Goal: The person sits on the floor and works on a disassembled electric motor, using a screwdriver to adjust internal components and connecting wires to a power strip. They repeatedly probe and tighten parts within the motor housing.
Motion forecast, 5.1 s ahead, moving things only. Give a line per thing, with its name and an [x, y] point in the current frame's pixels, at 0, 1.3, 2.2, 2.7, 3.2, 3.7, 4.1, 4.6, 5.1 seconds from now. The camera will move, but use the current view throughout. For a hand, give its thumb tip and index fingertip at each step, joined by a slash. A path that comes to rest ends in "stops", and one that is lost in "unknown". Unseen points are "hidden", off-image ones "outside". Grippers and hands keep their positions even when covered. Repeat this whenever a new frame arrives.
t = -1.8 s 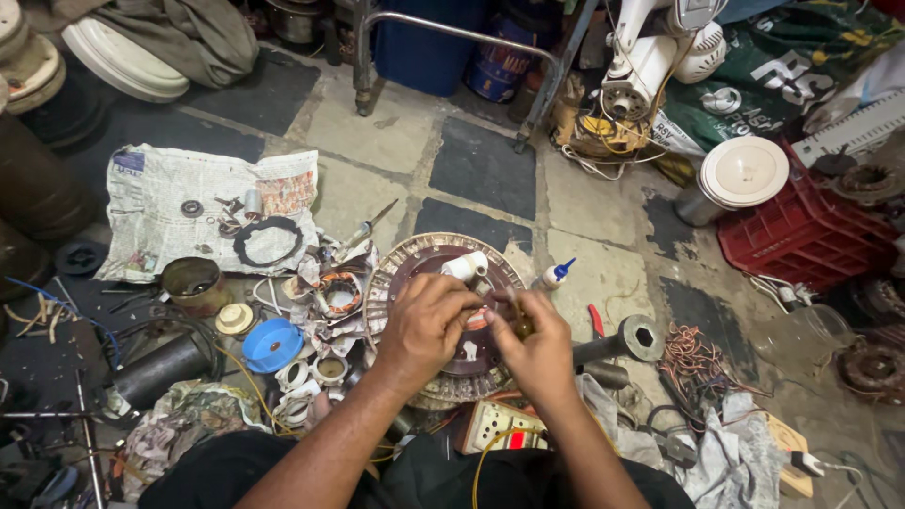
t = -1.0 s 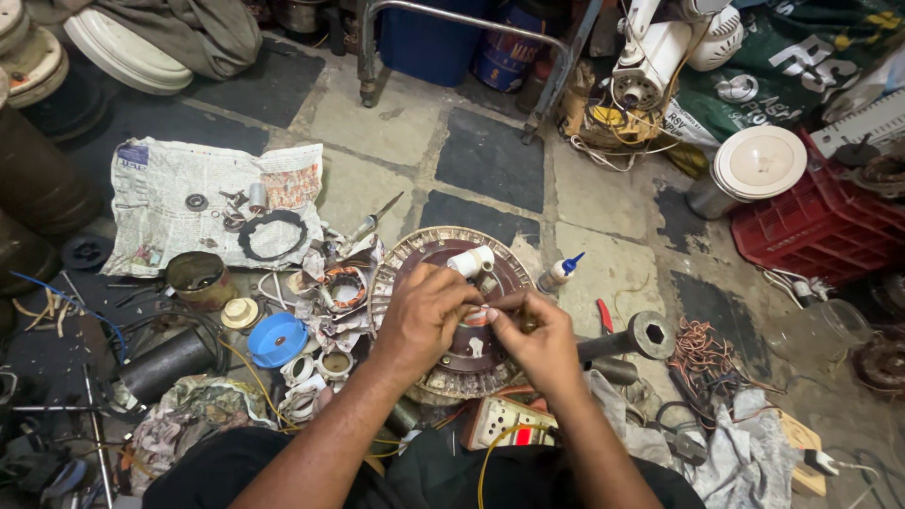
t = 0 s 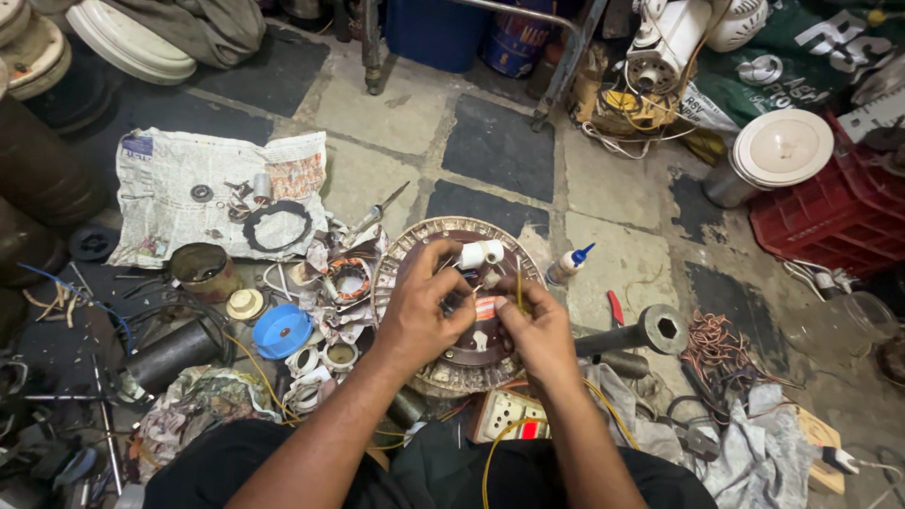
yellow-handled screwdriver: [519, 297] [520, 300] [533, 301] [519, 342] [518, 329] [524, 327] [524, 325] [506, 303] [507, 303]
round maroon ceiling fan motor: [458, 305] [459, 303] [462, 304] [475, 304] stops
left hand: [469, 300]/[461, 291] [480, 300]/[473, 290] [474, 289]/[473, 276] stops
right hand: [498, 302]/[498, 286] [493, 292]/[494, 287] [510, 303]/[510, 283] [508, 343]/[515, 315] [510, 332]/[517, 305] [513, 330]/[519, 305] [513, 330]/[520, 305] [515, 315]/[508, 311] [517, 314]/[513, 318]

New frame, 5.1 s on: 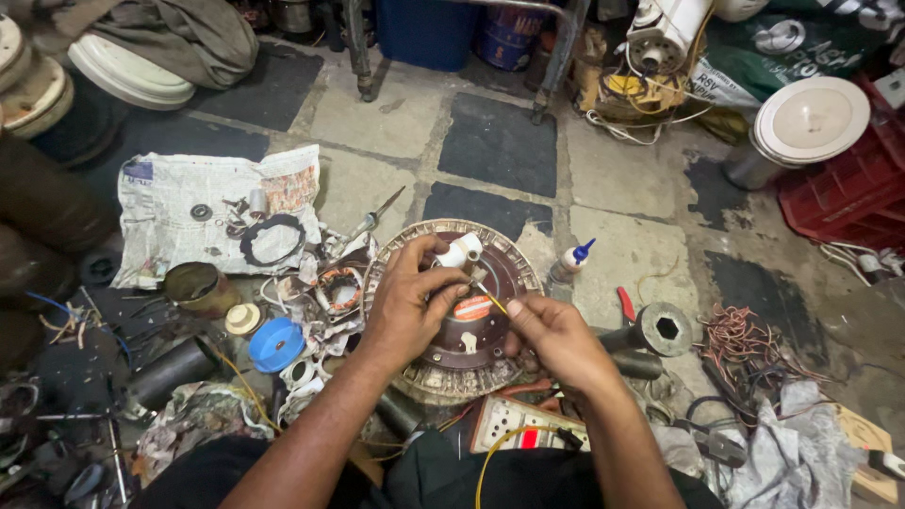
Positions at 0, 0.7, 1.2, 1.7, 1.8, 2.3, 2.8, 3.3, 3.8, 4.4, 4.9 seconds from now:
yellow-handled screwdriver: [498, 304] [511, 311] [469, 299] [497, 299] [493, 298] [509, 300] [504, 301] [516, 297] [514, 297] [513, 297] [514, 329]
round maroon ceiling fan motor: [455, 308] [453, 308] [441, 310] [438, 312] [438, 314] [439, 315] [438, 315] [445, 310] stops
left hand: [463, 293]/[463, 277] [457, 308]/[457, 282] [423, 278]/[423, 266] [450, 284]/[451, 272] [451, 284]/[451, 271] [443, 287]/[452, 269] [443, 289]/[455, 271] [455, 299]/[455, 283] [450, 292]/[452, 281] [463, 287]/[462, 276] [462, 290]/[458, 278]
right hand: [507, 314]/[505, 319] [509, 328]/[515, 311] [455, 302]/[460, 276] [472, 293]/[482, 275] [472, 291]/[480, 277] [485, 290]/[493, 278] [487, 291]/[495, 290] [476, 292]/[489, 283] [473, 291]/[489, 289] [476, 288]/[490, 287] [506, 343]/[517, 310]

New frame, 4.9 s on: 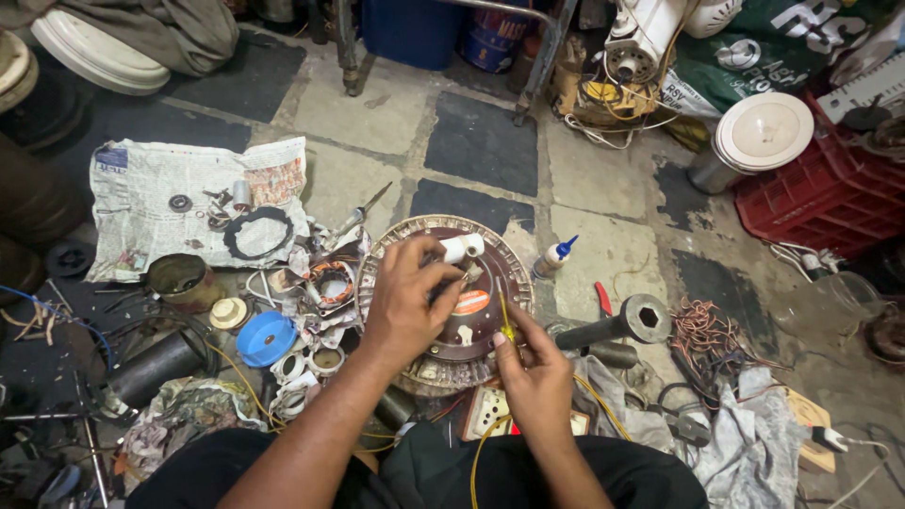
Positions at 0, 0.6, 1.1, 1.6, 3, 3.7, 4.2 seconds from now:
yellow-handled screwdriver: [506, 325] [502, 286] [502, 289] [501, 318] [493, 314] [490, 328] [493, 315]
right hand: [499, 339]/[509, 306] [476, 284]/[480, 271] [477, 287]/[480, 276] [496, 335]/[501, 308] [503, 330]/[491, 319] [502, 327]/[483, 319] [504, 324]/[495, 313]

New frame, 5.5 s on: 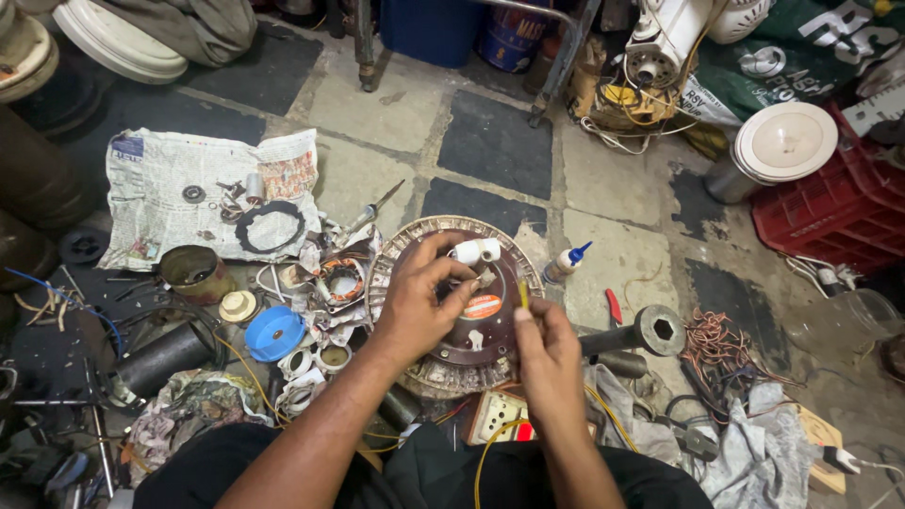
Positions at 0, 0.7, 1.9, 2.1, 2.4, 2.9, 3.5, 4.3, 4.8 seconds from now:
yellow-handled screwdriver: [523, 296] [518, 292] [496, 306] [488, 307] [531, 287] stops
round maroon ceiling fan motor: [457, 304] [454, 304] [449, 307] [447, 307] stops
right hand: [516, 312]/[513, 302] [489, 288]/[492, 279] [480, 296]/[486, 283] [481, 306]/[487, 291] [506, 288]/[504, 292] stops

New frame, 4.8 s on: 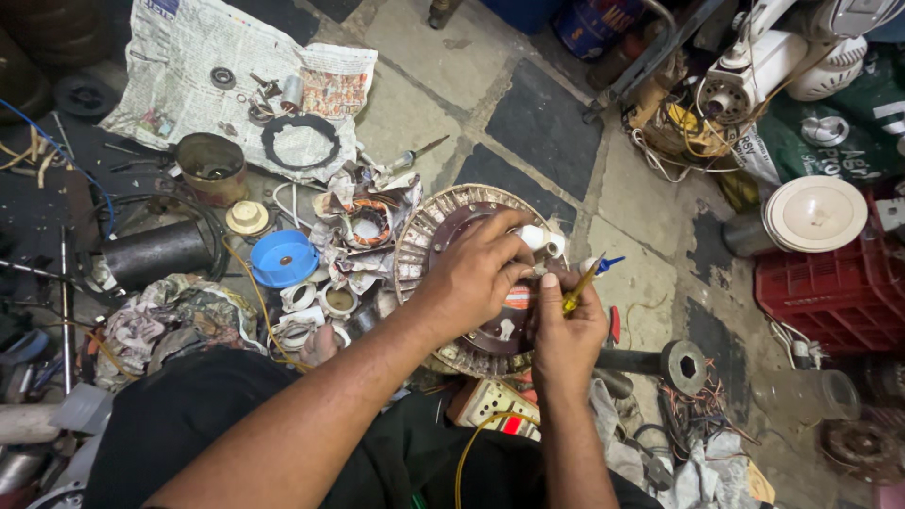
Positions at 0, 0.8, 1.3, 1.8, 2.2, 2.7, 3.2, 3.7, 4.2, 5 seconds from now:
yellow-handled screwdriver: [577, 291] [569, 302] [537, 323] [537, 323] [547, 322] [545, 321] [544, 308] [541, 305] [538, 300] [537, 297]
right hand: [547, 278]/[546, 277] [565, 298]/[560, 276] [526, 339]/[541, 309] [528, 328]/[537, 302] [536, 325]/[552, 302] [540, 324]/[548, 309] [543, 323]/[545, 311] [537, 322]/[545, 305] [552, 316]/[542, 306] [544, 307]/[536, 306]

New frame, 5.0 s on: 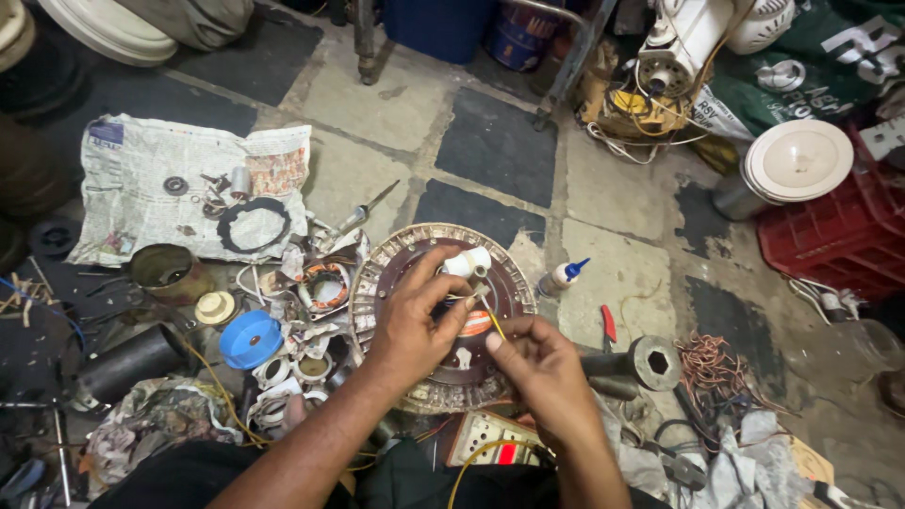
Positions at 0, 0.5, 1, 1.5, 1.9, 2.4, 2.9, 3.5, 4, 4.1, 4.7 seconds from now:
yellow-handled screwdriver: [496, 324] [492, 320] [507, 335] [502, 329] [502, 335] [643, 469] outside outside outside outside [521, 499]
long yellow wire: [467, 462] [467, 462] [467, 462] [467, 462] [467, 462] [467, 462] [467, 462] [365, 403] [369, 441] [364, 449] [451, 415]
left hand: [471, 302]/[465, 290] [469, 302]/[463, 289] [472, 303]/[466, 290] [471, 305]/[465, 293] [469, 309]/[461, 295] [462, 318]/[456, 285] [227, 315]/[216, 292] [269, 357]/[266, 334] [371, 421]/[382, 411] [329, 369]/[344, 365] [483, 498]/[475, 468]
right hand: [502, 334]/[499, 332] [501, 333]/[500, 330] [518, 332]/[506, 339] [507, 338]/[504, 333] [518, 336]/[505, 348] [654, 455]/[640, 452] outside [355, 452]/[364, 434] outside outside [536, 464]/[513, 415]

